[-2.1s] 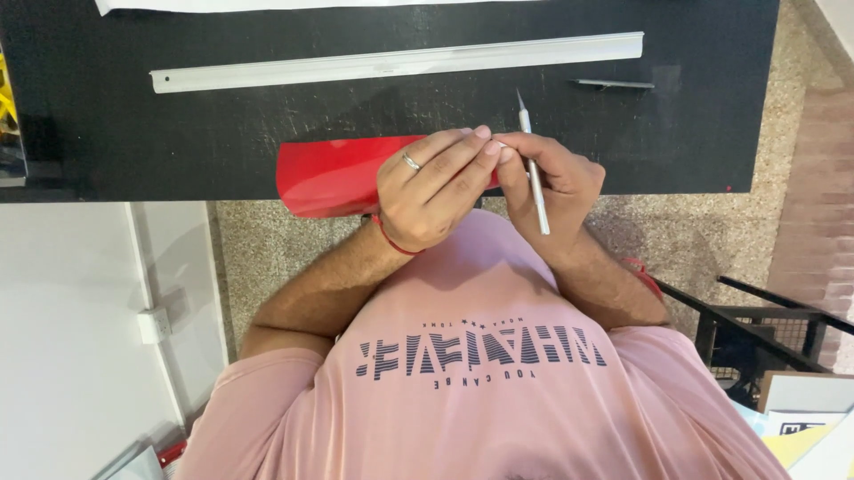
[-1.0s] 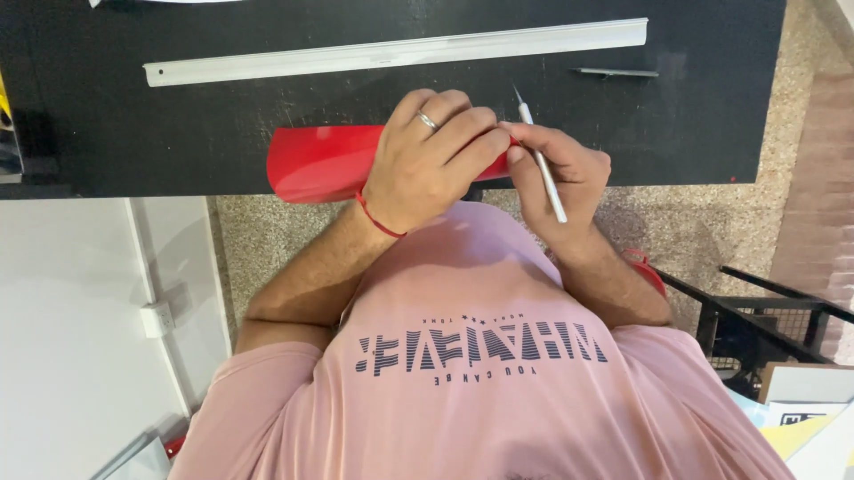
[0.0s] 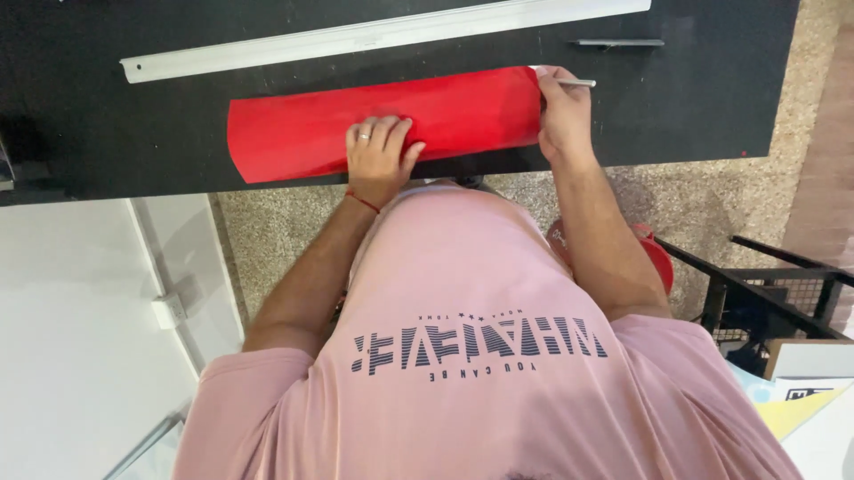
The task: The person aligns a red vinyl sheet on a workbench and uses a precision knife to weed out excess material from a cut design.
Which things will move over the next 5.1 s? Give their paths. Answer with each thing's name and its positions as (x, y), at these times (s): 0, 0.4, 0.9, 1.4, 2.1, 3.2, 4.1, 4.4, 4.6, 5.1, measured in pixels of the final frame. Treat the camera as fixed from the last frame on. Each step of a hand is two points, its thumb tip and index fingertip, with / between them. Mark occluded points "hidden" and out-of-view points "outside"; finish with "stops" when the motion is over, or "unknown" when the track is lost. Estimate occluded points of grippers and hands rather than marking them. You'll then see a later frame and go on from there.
silver precision knife: (570, 81) (539, 83) (543, 84) (541, 91) (541, 93) (551, 76) (536, 73) stops
left hand: (423, 143)/(408, 123) (416, 145)/(404, 101) (493, 120)/(505, 89) (498, 111)/(504, 74) (505, 86)/(503, 89) (495, 93)/(495, 95) (487, 94)/(492, 89) (489, 94)/(501, 92) (501, 137)/(523, 111) (507, 152)/(514, 120)
right hand: (540, 70)/(534, 78) (520, 75)/(518, 79) (512, 83)/(523, 80) (516, 91)/(525, 83) (514, 93)/(523, 86) (547, 85)/(538, 71) (512, 157)/(517, 121) (516, 157)/(511, 121) (515, 155)/(516, 119) (520, 155)/(521, 125)

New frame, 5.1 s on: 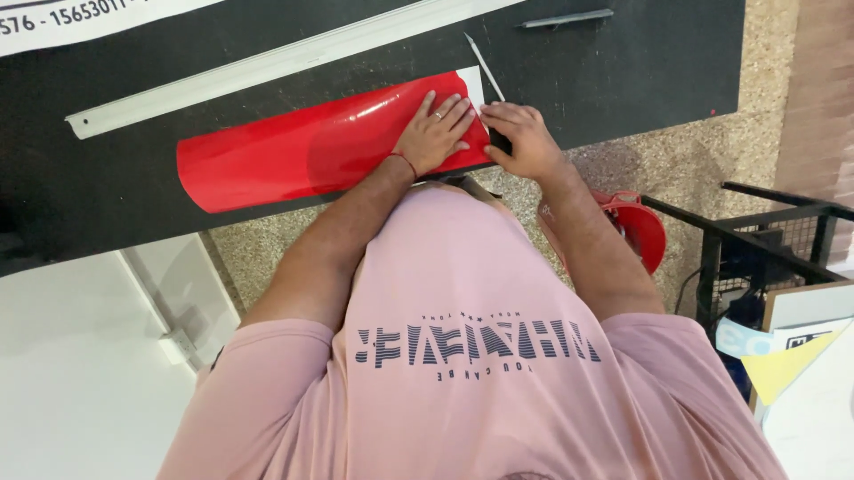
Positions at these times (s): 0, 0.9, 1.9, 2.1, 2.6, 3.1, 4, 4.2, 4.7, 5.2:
red vinyl sheet with white backing: (334, 143) (334, 141) (327, 129) (325, 125) (323, 122) (320, 128) (327, 140) stops
left hand: (473, 146)/(475, 112) (485, 127)/(468, 92) (470, 132)/(465, 94) (461, 132)/(464, 97) (470, 145)/(450, 98) (432, 151)/(418, 102) (394, 152)/(387, 101) (388, 152)/(381, 100) (371, 158)/(362, 107) (371, 156)/(365, 107)
right hand: (484, 150)/(479, 119) (485, 153)/(483, 126) (484, 149)/(483, 126) (477, 160)/(484, 125) (471, 168)/(484, 123) (466, 159)/(483, 126) (470, 158)/(477, 113) (471, 158)/(478, 113) (473, 157)/(479, 114) (494, 81)/(485, 69)

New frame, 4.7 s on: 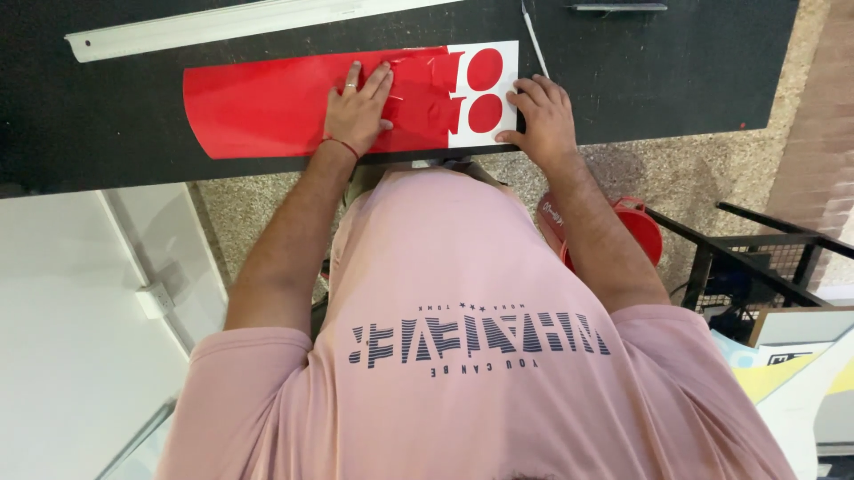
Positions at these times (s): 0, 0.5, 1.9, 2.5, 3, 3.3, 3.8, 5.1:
silver precision knife: (534, 40) (529, 22) (488, 59) (487, 65) (468, 95) (466, 87) (482, 75) (429, 57)
left hand: (391, 126)/(389, 71) (391, 124)/(392, 71) (392, 130)/(392, 95) (393, 132)/(392, 95) (392, 133)/(392, 96) (393, 135)/(390, 87) stops
right hand: (496, 139)/(509, 94) (530, 62)/(523, 48) (471, 61)/(475, 61) (470, 62)/(475, 69) (458, 81)/(465, 88) (453, 83)/(455, 85) (463, 75)/(466, 78) (441, 79)/(431, 59)

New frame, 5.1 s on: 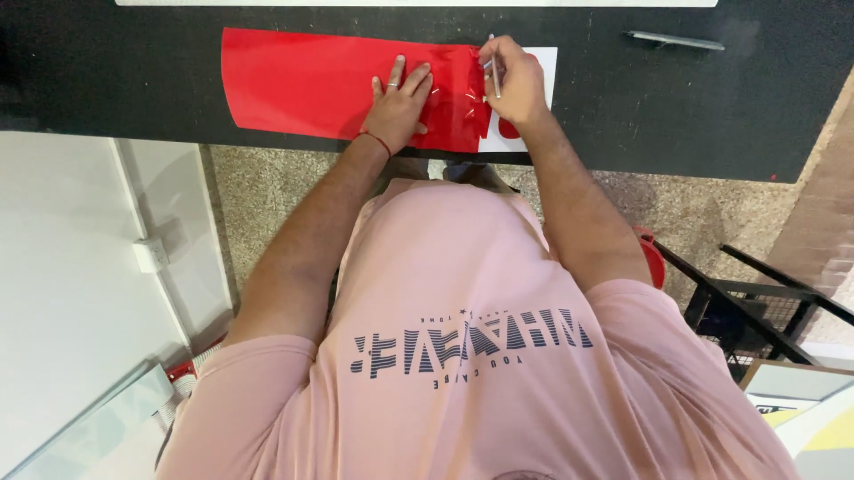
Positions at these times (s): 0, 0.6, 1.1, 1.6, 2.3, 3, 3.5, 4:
silver precision knife: (495, 67) (503, 48) (504, 106) (551, 61) stops
left hand: (420, 129)/(430, 78) (422, 134)/(424, 79) (420, 134)/(422, 82) (420, 133)/(424, 81) (420, 132)/(423, 79) (399, 122)/(397, 65) (390, 123)/(392, 67) (378, 126)/(377, 74)
right hand: (485, 83)/(479, 62) (464, 63)/(491, 51) (493, 114)/(496, 91) (481, 120)/(490, 95) (484, 120)/(478, 104) (478, 124)/(478, 100) (452, 128)/(477, 96) (456, 118)/(474, 74)

